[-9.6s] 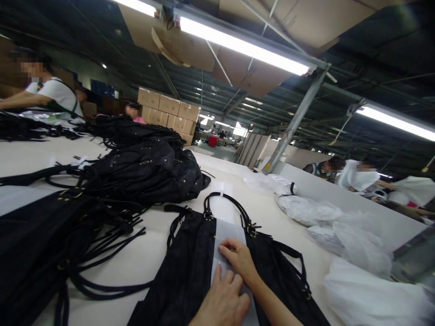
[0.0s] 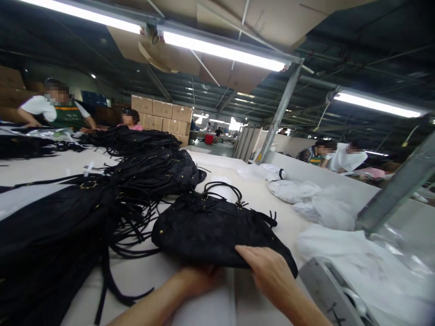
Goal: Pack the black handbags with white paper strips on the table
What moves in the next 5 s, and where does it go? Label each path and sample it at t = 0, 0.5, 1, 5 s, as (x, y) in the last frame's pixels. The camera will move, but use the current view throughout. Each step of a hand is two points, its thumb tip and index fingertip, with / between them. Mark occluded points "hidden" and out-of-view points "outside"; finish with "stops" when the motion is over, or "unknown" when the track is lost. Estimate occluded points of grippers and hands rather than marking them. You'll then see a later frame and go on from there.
black handbag: (223, 234) (222, 255) (224, 258) (222, 227)
right hand: (259, 265)/(236, 252) (254, 296)/(234, 283) (237, 319)/(233, 296) unknown

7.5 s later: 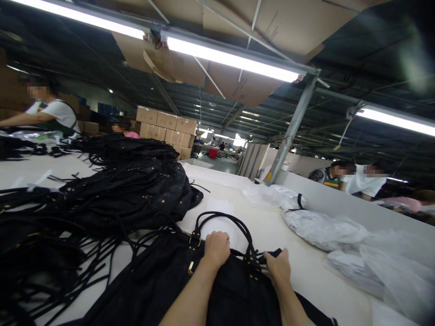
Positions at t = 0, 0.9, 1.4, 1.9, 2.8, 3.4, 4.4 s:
black handbag: (212, 292) (203, 289) (203, 287) (204, 292) (207, 304) (221, 310) (215, 287)
wide white paper strip: hidden (219, 230) (210, 228) (209, 288) (215, 309) stops
left hand: (228, 242)/(233, 243) (206, 230)/(213, 226) (206, 212)/(209, 215) (217, 243)/(218, 248) (231, 262)/(232, 242) (222, 250)/(223, 243) (219, 260)/(220, 255)

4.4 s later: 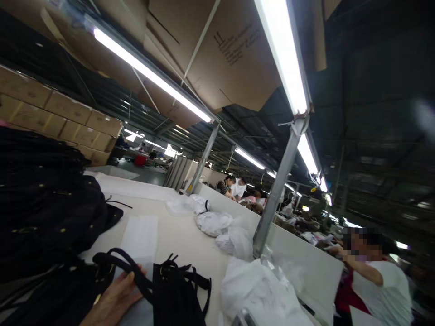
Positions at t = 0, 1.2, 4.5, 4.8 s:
black handbag: (129, 303) outside (127, 302) (110, 322)
small white paper strip: hidden (128, 321) (133, 294) (155, 268)
left hand: (136, 275)/(138, 270) (132, 275)/(134, 270) (157, 269)/(155, 277) (158, 271)/(158, 279)

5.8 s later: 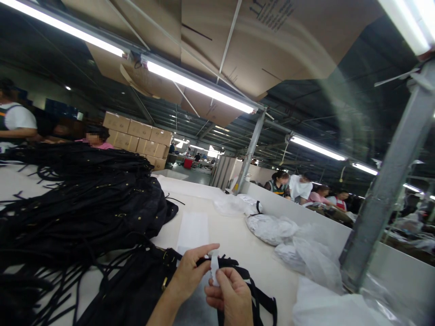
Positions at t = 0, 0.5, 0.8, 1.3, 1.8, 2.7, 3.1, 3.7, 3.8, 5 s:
black handbag: (177, 302) (175, 302) (175, 303) (177, 304) (178, 305) (182, 291) (179, 303) (181, 307) (180, 310) outside
wide white paper strip: (196, 309) (196, 309) (196, 309) (196, 309) (196, 309) (196, 309) (196, 309) (196, 309) (196, 309) (189, 298)
small white paper strip: (215, 266) (211, 258) (214, 258) (217, 260) (217, 263) (218, 266) (217, 268) (217, 278) (219, 281) (217, 220)
left hand: (211, 264)/(219, 247) (211, 263)/(218, 247) (212, 263)/(217, 250) (215, 267)/(221, 256) (216, 268)/(223, 259) (215, 260)/(218, 268) (211, 264)/(212, 268) (210, 274)/(215, 275) (210, 276)/(216, 277) (178, 244)/(180, 244)
right hand: (217, 263)/(215, 276) (212, 261)/(216, 261) (215, 261)/(216, 267) (217, 259)/(221, 264) (219, 259)/(224, 264) (221, 258)/(219, 263) (219, 260)/(222, 258) (221, 266)/(218, 274) (226, 264)/(223, 273) (219, 309)/(204, 264)

